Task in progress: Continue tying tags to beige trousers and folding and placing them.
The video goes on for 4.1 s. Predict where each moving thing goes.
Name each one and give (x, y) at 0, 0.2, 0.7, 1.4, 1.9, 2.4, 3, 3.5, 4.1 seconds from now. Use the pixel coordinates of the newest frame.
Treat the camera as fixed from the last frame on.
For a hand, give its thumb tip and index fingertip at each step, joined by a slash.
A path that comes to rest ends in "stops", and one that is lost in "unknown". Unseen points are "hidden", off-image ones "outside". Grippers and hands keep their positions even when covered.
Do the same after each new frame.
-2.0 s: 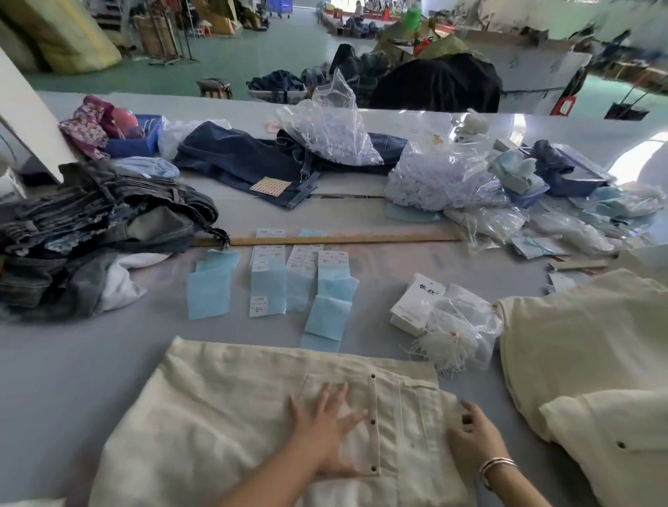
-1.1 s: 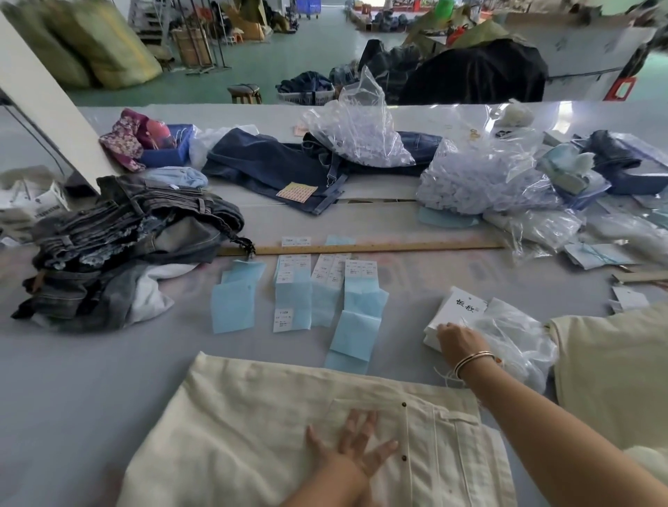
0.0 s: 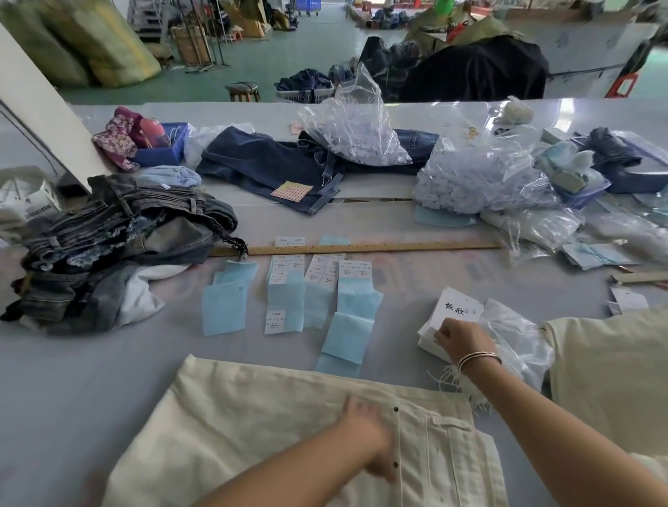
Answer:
white paper hang tag: (452, 313) (451, 314) (459, 319) (299, 355) (278, 342) (274, 346) (272, 327) (314, 365) (323, 393)
small white sticker label: (286, 276) (286, 276) (286, 276) (286, 276) (286, 276) (284, 279) (338, 260) (313, 350) (322, 388)
left hand: (387, 465)/(384, 421) (421, 375)/(419, 348) (438, 319)/(445, 324) (296, 337)/(296, 340) (284, 314)/(281, 298) (280, 319)/(278, 290) (278, 299)/(276, 287) (298, 349)/(318, 349) (321, 369)/(331, 369)
right hand: (437, 331)/(446, 343) (447, 326)/(453, 335) (477, 318)/(474, 316) (309, 354)/(311, 357) (282, 284)/(280, 278) (275, 283)/(276, 282) (336, 246)/(330, 246) (323, 367)/(319, 363) (325, 406)/(319, 398)

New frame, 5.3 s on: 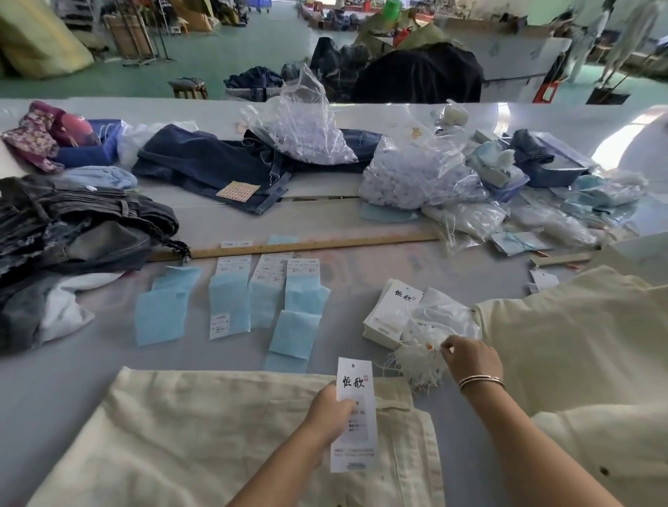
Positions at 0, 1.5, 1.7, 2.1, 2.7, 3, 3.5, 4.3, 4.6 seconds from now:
white paper hang tag: (354, 415) (431, 376) (410, 393) (313, 452) (286, 467) (316, 493) outside outside (292, 503)
small white sticker label: (355, 410) hidden (407, 400) (312, 450) (285, 465) (314, 497) outside outside outside
white tag string: (436, 350) (419, 336) (409, 324) (352, 358) (322, 449) (309, 423) (336, 406) (336, 427) (332, 429)
left hand: (349, 404)/(359, 395) (419, 369)/(416, 355) (416, 382)/(414, 377) (321, 421)/(334, 406) (300, 423)/(313, 433) (333, 463)/(345, 471) (328, 482)/(340, 475) (314, 437)/(312, 474) (320, 439)/(305, 470)
right hand: (445, 346)/(443, 347) (429, 305)/(433, 312) (417, 310)/(420, 317) (358, 349)/(346, 365) (324, 448)/(321, 465) (325, 427)/(307, 430) (334, 410)/(341, 397) (335, 435)/(341, 433) (341, 436)/(334, 430)

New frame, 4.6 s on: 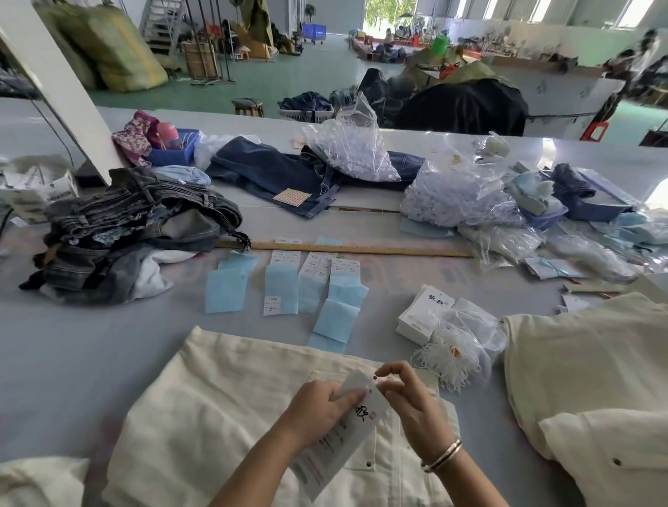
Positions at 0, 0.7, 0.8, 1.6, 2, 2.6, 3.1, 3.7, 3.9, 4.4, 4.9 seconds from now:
white paper hang tag: (339, 434) (373, 460) (393, 462) (402, 443) (397, 447) (392, 441) (386, 439) (390, 434) (387, 433) (397, 434) (396, 431)
small white sticker label: (338, 436) (372, 464) (393, 465) (402, 446) (397, 450) (394, 441) (388, 437) (392, 431) (390, 431) (400, 435) (395, 431)
white tag string: (376, 381) (396, 395) (400, 395) (414, 389) (412, 388) (410, 378) (415, 382) (417, 376) (417, 375) (413, 378) (405, 373)
left hand: (366, 387)/(349, 413) (386, 422)/(391, 450) (387, 413)/(407, 440) (417, 379)/(413, 379) (416, 386)/(410, 385) (409, 379)/(412, 378) (410, 385)/(411, 385) (412, 372)/(408, 368) (414, 371)/(416, 369) (404, 370)/(407, 371) (402, 367)/(405, 366)
right hand: (382, 389)/(378, 380) (406, 383)/(402, 383) (410, 387)/(406, 387) (414, 399)/(413, 392) (411, 398)/(429, 400) (414, 384)/(427, 382) (416, 394)/(426, 383) (415, 381)/(428, 374) (414, 381)/(427, 373) (416, 389)/(419, 378) (403, 372)/(404, 373)

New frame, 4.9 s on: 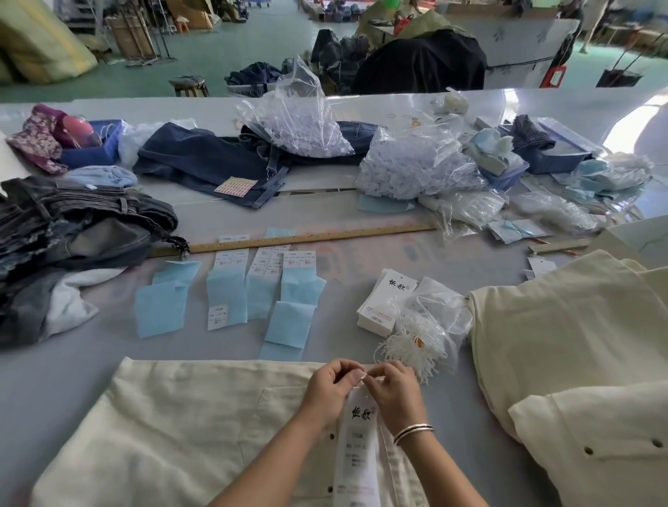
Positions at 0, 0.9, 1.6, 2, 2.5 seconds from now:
white paper hang tag: (357, 447) (331, 450) (328, 433) (326, 433) (317, 438)
white tag string: (363, 378) (348, 372) (339, 379) (341, 376) (348, 389)
left hand: (359, 373)/(362, 372) (336, 356)/(354, 361) (336, 365)/(353, 365) (339, 370)/(355, 375) (341, 384)/(358, 395)
right hand: (362, 377)/(362, 378) (364, 367)/(362, 373) (339, 365)/(334, 358) (341, 369)/(338, 373) (344, 392)/(356, 387)

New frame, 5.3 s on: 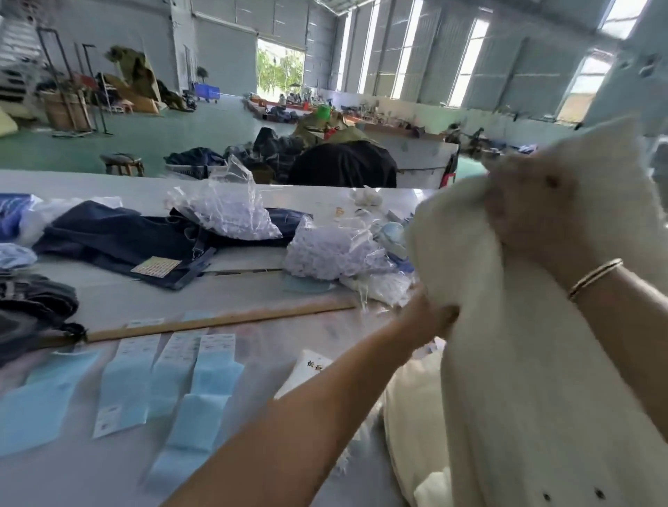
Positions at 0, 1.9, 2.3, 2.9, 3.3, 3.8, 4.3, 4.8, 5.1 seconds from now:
beige trousers: (543, 335) hidden outside stops
left hand: (450, 333)/(444, 330) outside outside outside outside outside outside outside outside

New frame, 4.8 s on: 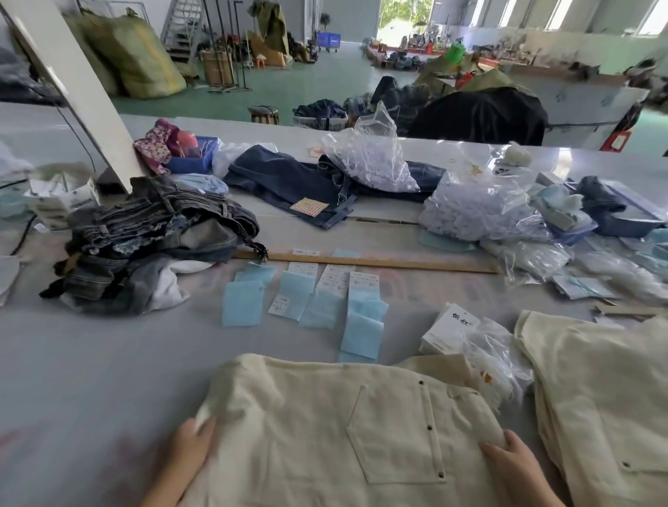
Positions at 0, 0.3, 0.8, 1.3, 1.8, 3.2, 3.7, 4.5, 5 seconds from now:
beige trousers: (350, 434) (312, 437) (285, 450) (272, 466) (269, 472) (267, 475) (263, 481) (295, 447) (292, 429)
left hand: (210, 423)/(201, 439) (167, 428)/(147, 424) (370, 427)/(376, 441) (356, 439)/(378, 428) (353, 435)/(371, 435) (350, 454)/(368, 440) (350, 486)/(366, 478) (370, 479)/(357, 403) (367, 487)/(358, 404)
right hand: (478, 452)/(484, 447) (438, 460)/(443, 446) (361, 455)/(356, 438) (377, 432)/(366, 427) (368, 454)/(364, 422) (389, 413)/(378, 415) (383, 413)/(366, 396) (444, 462)/(450, 446) (429, 344)/(427, 340)

